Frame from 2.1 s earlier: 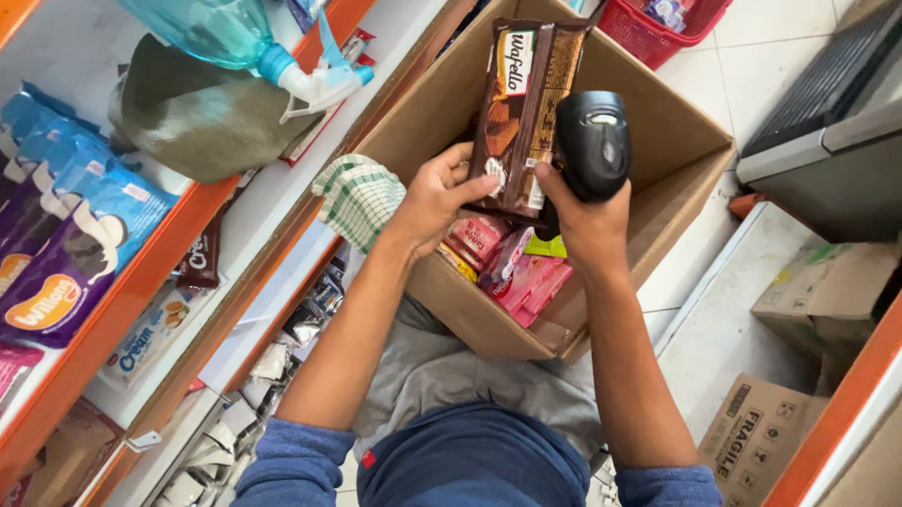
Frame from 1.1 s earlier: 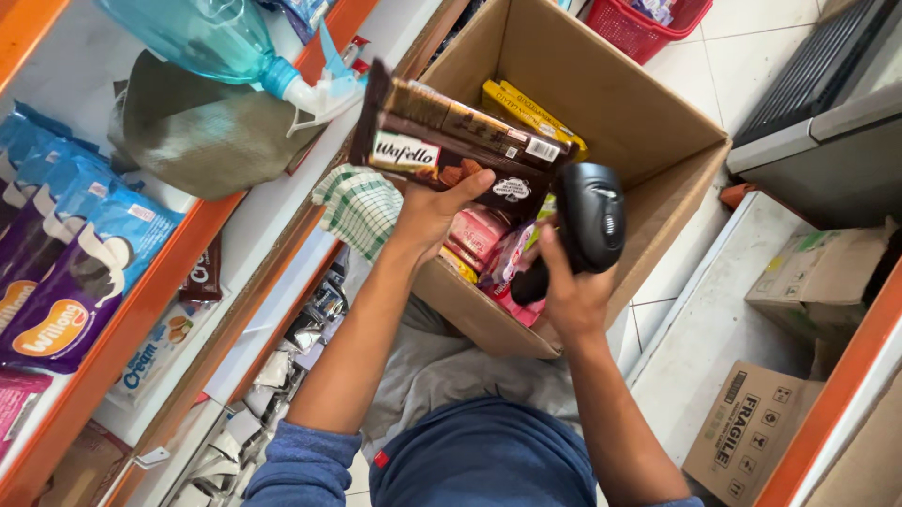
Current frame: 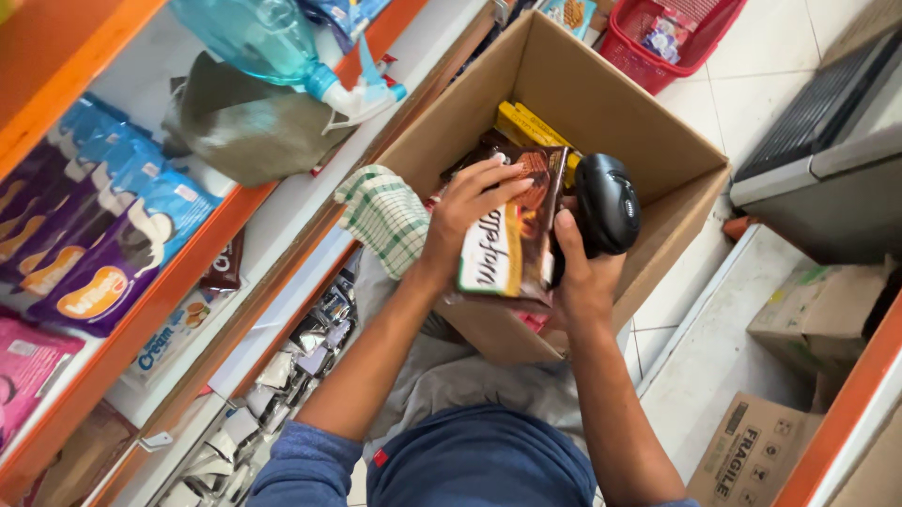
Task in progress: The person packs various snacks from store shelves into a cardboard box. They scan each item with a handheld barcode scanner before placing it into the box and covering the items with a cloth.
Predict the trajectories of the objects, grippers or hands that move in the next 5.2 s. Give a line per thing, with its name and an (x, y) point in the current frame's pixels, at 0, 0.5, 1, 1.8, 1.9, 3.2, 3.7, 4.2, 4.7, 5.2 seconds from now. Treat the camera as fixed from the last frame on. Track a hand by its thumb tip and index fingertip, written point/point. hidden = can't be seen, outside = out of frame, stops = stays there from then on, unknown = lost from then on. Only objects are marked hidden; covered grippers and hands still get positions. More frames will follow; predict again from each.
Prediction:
black handheld barcode scanner: (603, 206) (545, 97) outside outside outside (498, 191) (487, 209) (494, 200) (495, 177) (530, 175)
brown Wafello wafer pack: (510, 225) (366, 181) outside outside outside hidden hidden hidden hidden hidden
left hand: (510, 217)/(526, 183) (335, 296)/(343, 302) outside (45, 84)/outside (55, 83)/outside (469, 234)/(436, 239) (469, 237)/(437, 242) (468, 237)/(450, 241) (469, 234)/(455, 228) (458, 230)/(453, 222)
right hand: (562, 218)/(575, 198) (443, 159)/(470, 85) outside outside outside (500, 212)/(510, 185) (504, 225)/(504, 202) (513, 205)/(514, 193) (496, 216)/(516, 175) (504, 208)/(534, 180)

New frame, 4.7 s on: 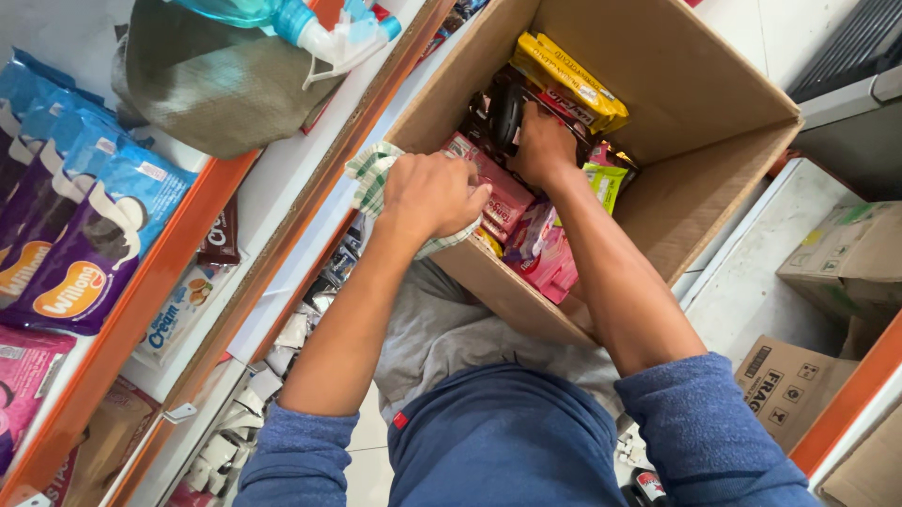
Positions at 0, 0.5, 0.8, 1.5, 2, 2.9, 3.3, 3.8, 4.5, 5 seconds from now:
black handheld barcode scanner: (507, 118) (546, 113) (544, 110) (529, 108) (545, 65) (633, 79) (610, 159) (574, 161) (620, 139) (643, 148)
brown Wafello wafer pack: hidden hidden hidden (555, 106) (526, 138) (536, 128) (546, 75) (535, 112) (539, 111) (517, 84)
left hand: (488, 191)/(470, 184) (476, 188)/(468, 178) (479, 188)/(472, 171) (481, 187)/(472, 171) (496, 172)/(467, 169) (517, 134)/(520, 113) (529, 83)/(522, 45) (537, 126)/(541, 88) (536, 129)/(530, 99) (503, 170)/(516, 159)
right hand: (511, 163)/(530, 114) (519, 153)/(551, 117) (525, 145)/(557, 116) (522, 139)/(544, 106) (530, 123)/(538, 93) (555, 126)/(564, 115) (567, 172)/(591, 159) (555, 184)/(569, 162) (575, 158)/(596, 152) (615, 167)/(620, 128)

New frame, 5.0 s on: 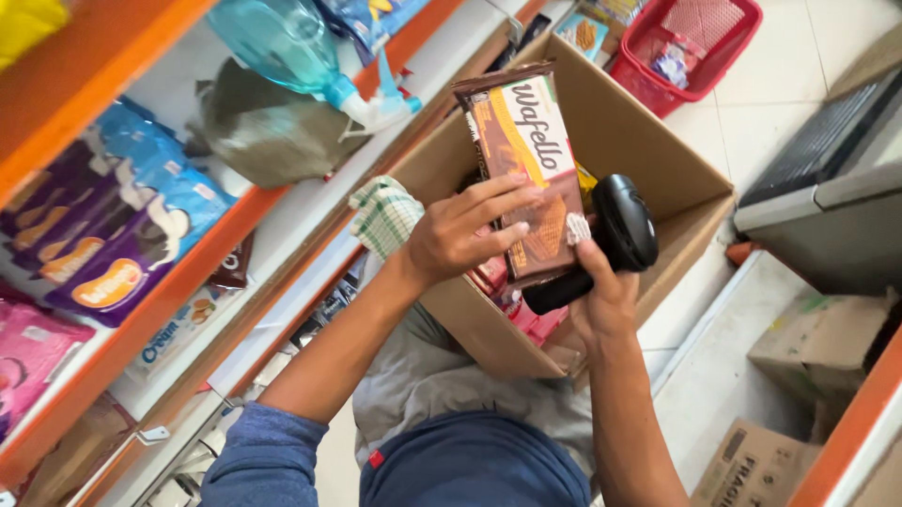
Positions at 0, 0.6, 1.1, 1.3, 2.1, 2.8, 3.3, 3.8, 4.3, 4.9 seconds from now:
black handheld barcode scanner: (616, 232) (630, 145) outside outside outside (558, 144) (497, 226) (481, 264) (481, 264) (513, 259)
brown Wafello wafer pack: (524, 172) (448, 54) outside outside outside hidden hidden hidden hidden hidden
pink Tango strawberry wafer pack: (489, 270) (489, 270) (489, 270) (489, 270) (489, 270) (489, 270) (489, 270) (472, 244) (464, 239) (470, 230)
left hand: (508, 230)/(518, 222) (296, 158)/(280, 150) (98, 38)/outside (72, 26)/(49, 10) (47, 13)/(23, 8) (485, 235)/(476, 225) (474, 273)/(451, 269) (478, 270)/(456, 267) (474, 269)/(455, 270) (484, 253)/(470, 253)
right hand: (594, 243)/(600, 216) (554, 178)/(578, 119) outside outside outside (508, 147)/(519, 141) (496, 245)/(501, 241) (479, 283)/(496, 273) (479, 283)/(490, 278) (482, 285)/(494, 270)

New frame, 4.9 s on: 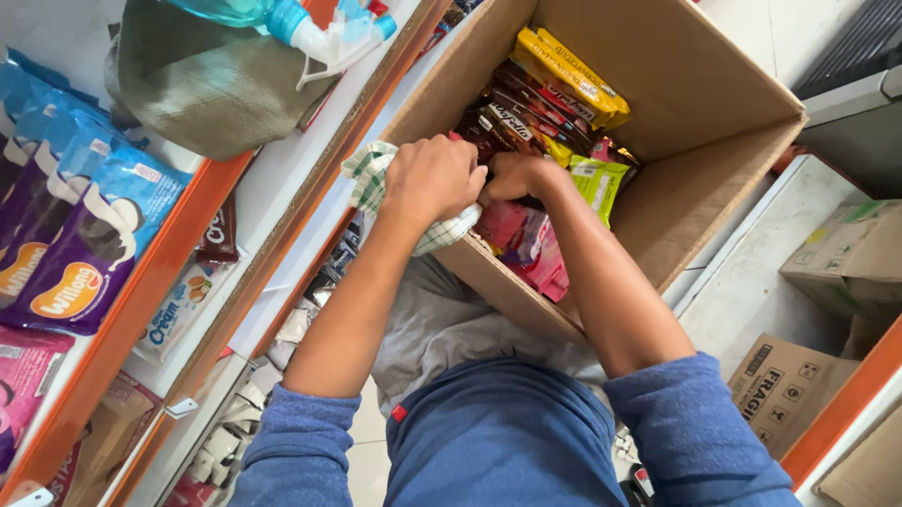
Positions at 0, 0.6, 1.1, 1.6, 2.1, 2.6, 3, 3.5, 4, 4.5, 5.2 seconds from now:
black handheld barcode scanner: (517, 170) (581, 155) (634, 134) (578, 166) (536, 166) (528, 161) (615, 109) (615, 105) (610, 112) (621, 106) (660, 100)
pink Tango strawberry wafer pack: (462, 144) (507, 125) (523, 114) (510, 118) (533, 80) (531, 82) (513, 109) (516, 142) (510, 153) (516, 146) (554, 86)
green and white checked cloth: (378, 189) (378, 189) (378, 189) (378, 189) (378, 189) (378, 189) (378, 189) (393, 171) (376, 163) (427, 139) (512, 168)
left hand: (481, 172)/(465, 174) (504, 126)/(486, 101) (512, 108)/(497, 83) (499, 104)/(484, 106) (460, 85)/(455, 91) (461, 86)/(454, 92) (510, 186)/(495, 184) (441, 207)/(413, 174) (461, 232)/(418, 192) (370, 80)/(385, 94) (550, 215)/(551, 215)
right hand: (484, 205)/(497, 184) (589, 210)/(567, 167) (583, 160)/(593, 141) (538, 196)/(546, 184) (506, 181)/(501, 176) (493, 175)/(487, 178) (600, 106)/(585, 112) (562, 152)/(573, 120) (554, 164)/(564, 127) (562, 163)/(567, 125) (596, 140)/(622, 97)

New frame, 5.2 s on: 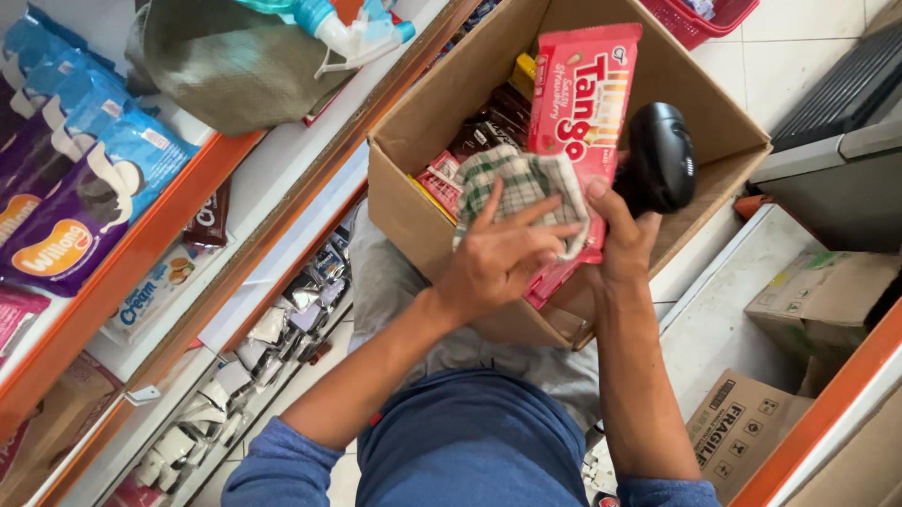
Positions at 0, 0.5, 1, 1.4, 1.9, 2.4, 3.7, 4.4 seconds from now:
black handheld barcode scanner: (658, 159) (608, 171) (580, 188) (572, 183) (585, 177) (616, 160) (726, 41) outside
pink Tango strawberry wafer pack: (581, 127) (526, 168) (485, 204) (481, 212) (488, 209) (516, 175) outside outside
green and white checked cloth: (524, 197) (465, 192) (418, 197) (401, 216) (400, 208) (431, 236) (402, 220) (402, 220)
left hand: (552, 246)/(552, 246) (438, 144)/(457, 121) (373, 152)/(388, 129) (382, 162)/(361, 141) (380, 162)/(350, 136) (442, 209)/(429, 203) outside outside
right hand: (598, 185)/(625, 152) (559, 210)/(584, 151) (529, 237)/(549, 177) (522, 229)/(540, 180) (539, 220)/(548, 186) (566, 188)/(581, 165) (636, 73)/outside outside

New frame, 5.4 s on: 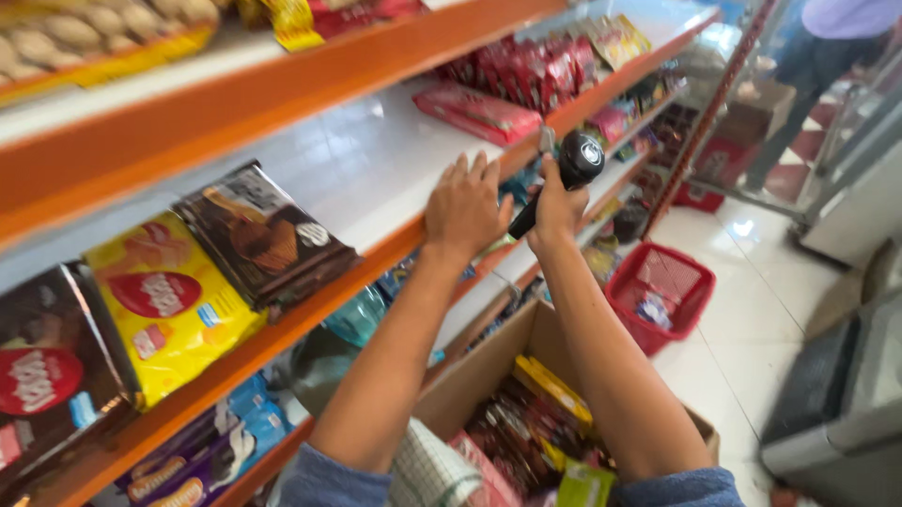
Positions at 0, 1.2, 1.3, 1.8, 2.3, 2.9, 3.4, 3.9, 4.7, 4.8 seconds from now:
black handheld barcode scanner: (574, 166) (559, 423) (556, 425) (552, 422) (571, 381) (595, 376) (615, 399) (553, 422) (565, 419) (578, 414)
yellow wafer pack: (550, 394) (550, 394) (550, 394) (541, 396) (543, 414) (539, 378) (517, 376) (517, 374) (517, 381) (524, 385)
left hand: (510, 199)/(493, 159) (534, 429)/(535, 414) (536, 434)/(537, 408) (549, 409)/(549, 394) (549, 397)/(542, 396) (527, 393)/(512, 353) (524, 400)/(523, 387) (509, 395)/(510, 376) (516, 399)/(516, 381) (521, 400)/(522, 372)
right hand: (549, 156)/(548, 165) (569, 453)/(580, 440) (565, 455)/(577, 440) (564, 453)/(580, 443) (568, 414)/(578, 396) (563, 392)/(570, 386) (572, 402)/(587, 401) (524, 439)/(530, 426) (534, 433)/(534, 424) (544, 422)/(541, 416)

